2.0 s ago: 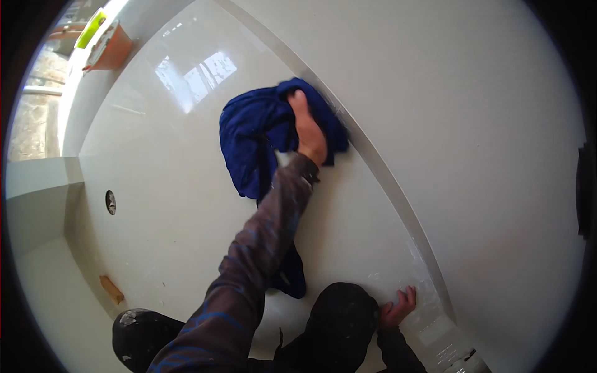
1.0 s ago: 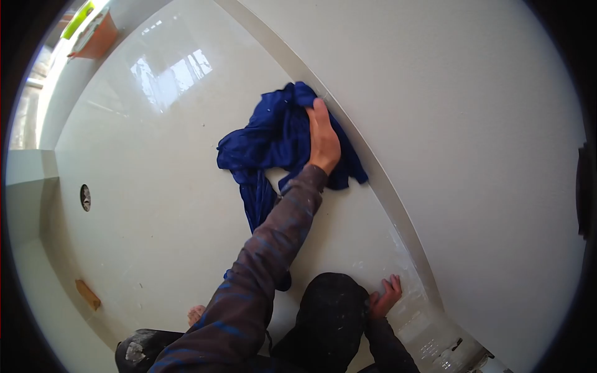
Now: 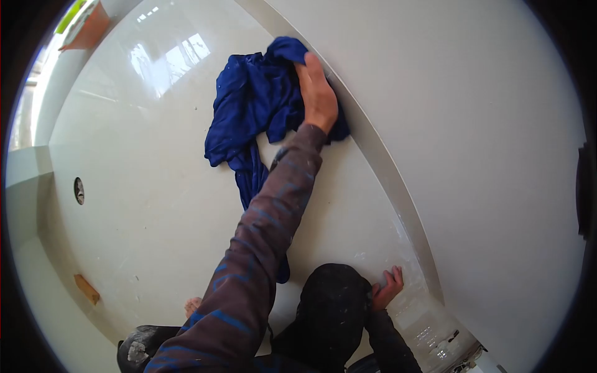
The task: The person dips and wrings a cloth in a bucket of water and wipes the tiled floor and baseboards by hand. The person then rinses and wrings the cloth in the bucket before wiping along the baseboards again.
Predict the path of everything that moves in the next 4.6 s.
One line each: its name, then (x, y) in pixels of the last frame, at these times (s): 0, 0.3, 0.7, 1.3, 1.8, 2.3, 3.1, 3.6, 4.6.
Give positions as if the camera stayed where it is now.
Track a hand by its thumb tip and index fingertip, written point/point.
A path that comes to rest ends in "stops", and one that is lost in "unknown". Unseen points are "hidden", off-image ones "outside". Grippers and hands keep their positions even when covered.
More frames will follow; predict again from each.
blue cloth: (261, 101) (264, 103) (266, 101) (247, 92) (273, 117) (283, 127) (244, 135) (274, 114) (363, 245)
left hand: (324, 74)/(313, 61) (334, 85)/(340, 75) (355, 95)/(335, 70) (281, 30)/(309, 29) (299, 66)/(308, 62) (331, 140)/(349, 140) (191, 130)/(217, 110) (246, 23)/(268, 20) (387, 199)/(386, 184)
right hand: (378, 282)/(388, 271) (378, 284)/(388, 273) (377, 281)/(388, 270) (378, 282)/(388, 272) (379, 283)/(388, 272) (378, 282)/(388, 271) (380, 282)/(390, 272) (378, 285)/(388, 272) (420, 308)/(427, 305)

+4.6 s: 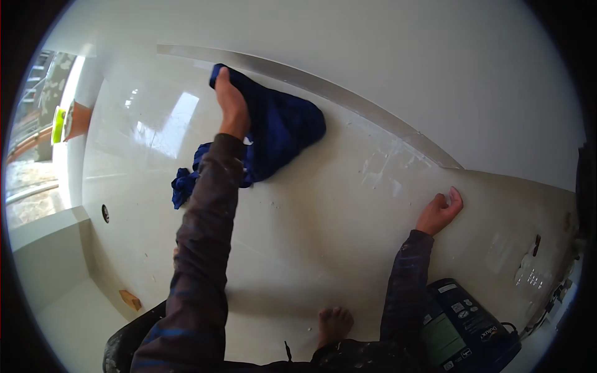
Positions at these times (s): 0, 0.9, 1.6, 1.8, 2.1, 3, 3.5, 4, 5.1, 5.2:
blue cloth: (272, 129) (281, 143) (286, 148) (284, 140) (304, 191) (259, 144) (263, 148) (290, 171) (334, 175) (303, 176)
left hand: (225, 69)/(242, 66) (246, 90)/(244, 92) (259, 89)/(247, 88) (265, 82)/(251, 85) (353, 163)/(349, 146) (261, 96)/(250, 94) (229, 89)/(219, 78) (357, 149)/(342, 128) (322, 108)/(303, 91) (352, 129)/(335, 107)
right hand: (442, 197)/(452, 189) (439, 194)/(448, 185) (439, 194)/(446, 185) (436, 192)/(443, 184) (437, 192)/(444, 184) (434, 189)/(440, 180) stops

